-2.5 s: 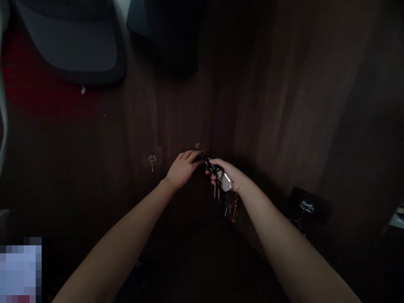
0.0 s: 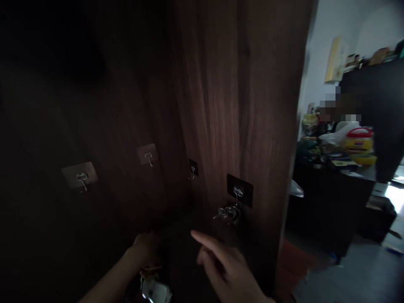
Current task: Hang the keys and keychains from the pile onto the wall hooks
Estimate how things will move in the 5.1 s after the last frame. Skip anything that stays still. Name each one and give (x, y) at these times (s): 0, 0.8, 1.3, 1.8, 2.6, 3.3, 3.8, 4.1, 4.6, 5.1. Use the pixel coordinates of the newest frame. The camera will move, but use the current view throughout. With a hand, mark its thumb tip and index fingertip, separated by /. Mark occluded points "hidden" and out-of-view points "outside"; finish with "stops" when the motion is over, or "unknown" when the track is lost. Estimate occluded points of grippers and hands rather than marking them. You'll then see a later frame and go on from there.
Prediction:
key bunch with large white fob: (155, 289) (155, 289) (155, 289) (155, 289) outside hidden hidden hidden hidden outside
bunch of silver keys: (229, 214) (224, 217) (212, 205) (137, 265) outside outside outside stops
left hand: (166, 253)/(172, 242) (242, 237)/(234, 221) (226, 218)/(218, 215) (149, 279)/(149, 265) outside outside outside outside outside outside/(80, 284)
right hand: (207, 258)/(193, 234) (250, 237)/(231, 201) (248, 235)/(235, 204) (222, 244)/(232, 207) outside outside outside (102, 284)/outside (105, 284)/outside (127, 290)/(121, 292)

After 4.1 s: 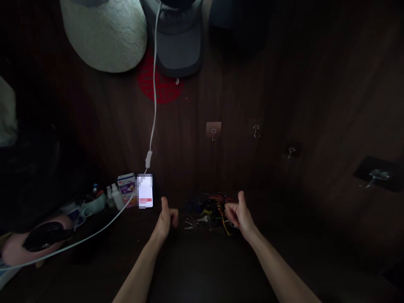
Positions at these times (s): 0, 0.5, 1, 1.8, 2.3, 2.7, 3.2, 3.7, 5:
key bunch with large white fob: hidden hidden (235, 222) (234, 227) (236, 240) stops
bunch of silver keys: (193, 223) (193, 223) (193, 223) (217, 211) (195, 216) (179, 219) (181, 222) stops
reddish-brown cord keychain: (218, 199) (218, 199) (218, 199) (218, 199) (218, 199) (216, 199) (217, 202) (216, 197) (223, 166)
dark blue keychain with yellow-green tag: (202, 208) (202, 208) (204, 207) (203, 202) (202, 198) (193, 197) (190, 201) stops
left hand: (164, 198)/(174, 224) (167, 198)/(177, 225) (194, 199)/(200, 194) (209, 205)/(213, 199) (210, 209)/(208, 214) (200, 204)/(200, 207) (218, 207)/(218, 199) (207, 192)/(206, 197) (209, 200)/(211, 199)
right hand: (240, 192)/(233, 219) (241, 194)/(233, 219) (238, 207)/(232, 207) (230, 234)/(224, 224) (235, 214)/(229, 214) (221, 199)/(219, 197) (221, 198)/(219, 202) (232, 193)/(229, 190) (231, 162)/(231, 155)

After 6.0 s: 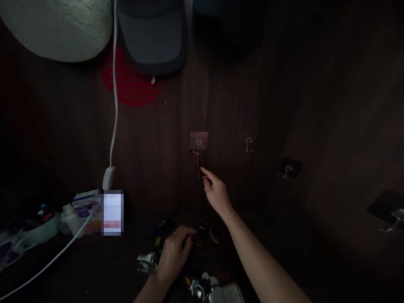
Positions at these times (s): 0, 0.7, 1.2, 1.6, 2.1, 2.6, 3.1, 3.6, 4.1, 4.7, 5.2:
key with black strap and ring: (203, 227) (203, 227) (206, 227) (215, 212) (203, 221) (209, 203) (201, 171) stops
right hand: (205, 180)/(200, 167) (215, 226)/(210, 223) (213, 231)/(205, 225) (217, 213)/(215, 211) (204, 225)/(203, 222) (209, 205)/(206, 201) (200, 162)/(198, 161) (198, 170)/(200, 170) (208, 196)/(207, 195) (214, 229)/(211, 229) (211, 222)/(210, 226)

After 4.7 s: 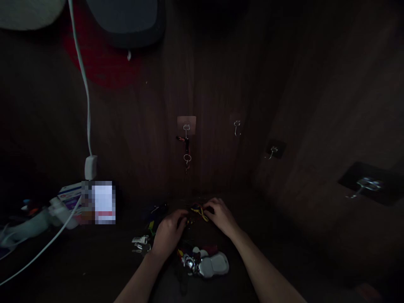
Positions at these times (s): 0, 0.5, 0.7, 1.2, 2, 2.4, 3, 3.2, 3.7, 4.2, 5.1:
key on red loop: hidden (190, 204) (191, 209) (190, 212) (182, 215) (186, 216) (186, 216) (187, 214) (188, 212) (199, 154) (188, 153)
left hand: (184, 219)/(189, 214) (184, 218)/(189, 212) (184, 219)/(189, 208) (184, 215)/(189, 215) (171, 203)/(171, 202) (169, 203)/(168, 202) (171, 203)/(171, 202) (182, 209)/(182, 209) (182, 212)/(183, 213) (188, 228)/(193, 224) (187, 229)/(192, 223)
right hand: (205, 210)/(203, 209) (201, 203)/(200, 207) (196, 211)/(192, 210) (197, 207)/(191, 198) (189, 216)/(181, 211) (198, 202)/(184, 209) (198, 202)/(184, 207) (189, 212)/(188, 215) (192, 211)/(190, 218) (200, 153)/(197, 157) (189, 158)/(186, 161)

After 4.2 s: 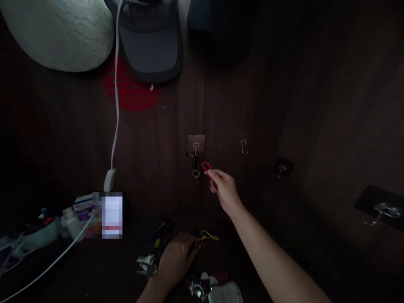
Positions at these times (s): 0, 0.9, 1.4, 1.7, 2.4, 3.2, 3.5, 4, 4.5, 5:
key on red loop: (208, 171) (197, 169) stops
blue-capped key on yellow loop: (208, 236) (208, 236) (208, 236) (207, 235) (206, 235) (194, 231) (197, 238) (201, 233) (201, 228) (202, 228)
left hand: (195, 249)/(200, 245) (194, 249)/(200, 244) (194, 249)/(200, 245) (191, 253)/(199, 249) (189, 240)/(191, 239) (194, 234)/(202, 235) (198, 240)/(206, 244) (201, 245)/(199, 239) (193, 229)/(202, 243) (188, 225)/(202, 240)
right hand: (209, 170)/(206, 174) (199, 174)/(195, 177) (208, 202)/(205, 199) (214, 240)/(214, 236) (210, 227)/(210, 230) (206, 223)/(201, 220) (205, 224)/(203, 224) (210, 220)/(211, 223) (212, 216)/(210, 218) (214, 216)/(212, 218)

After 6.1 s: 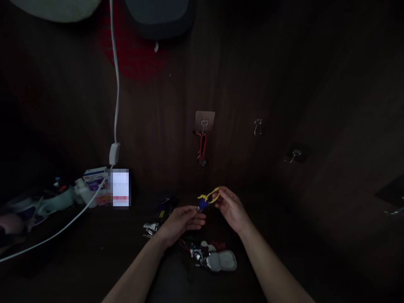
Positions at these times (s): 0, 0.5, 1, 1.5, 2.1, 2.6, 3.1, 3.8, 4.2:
blue-capped key on yellow loop: (206, 200) (205, 196) (209, 167) (207, 143) (203, 146) stops
left hand: (199, 210)/(201, 210) (196, 207)/(199, 212) (187, 198)/(190, 203) (188, 201)/(190, 202) (190, 202)/(192, 203) (192, 204)/(193, 205) (195, 212)/(198, 209) (195, 217)/(200, 212) (194, 216)/(198, 214)
right hand: (220, 190)/(217, 190) (213, 181)/(211, 183) (209, 157)/(206, 160) (206, 129)/(204, 131) (204, 131)/(201, 135) (207, 152)/(207, 150) (220, 194)/(218, 192) (217, 209)/(209, 202) (217, 207)/(216, 209)

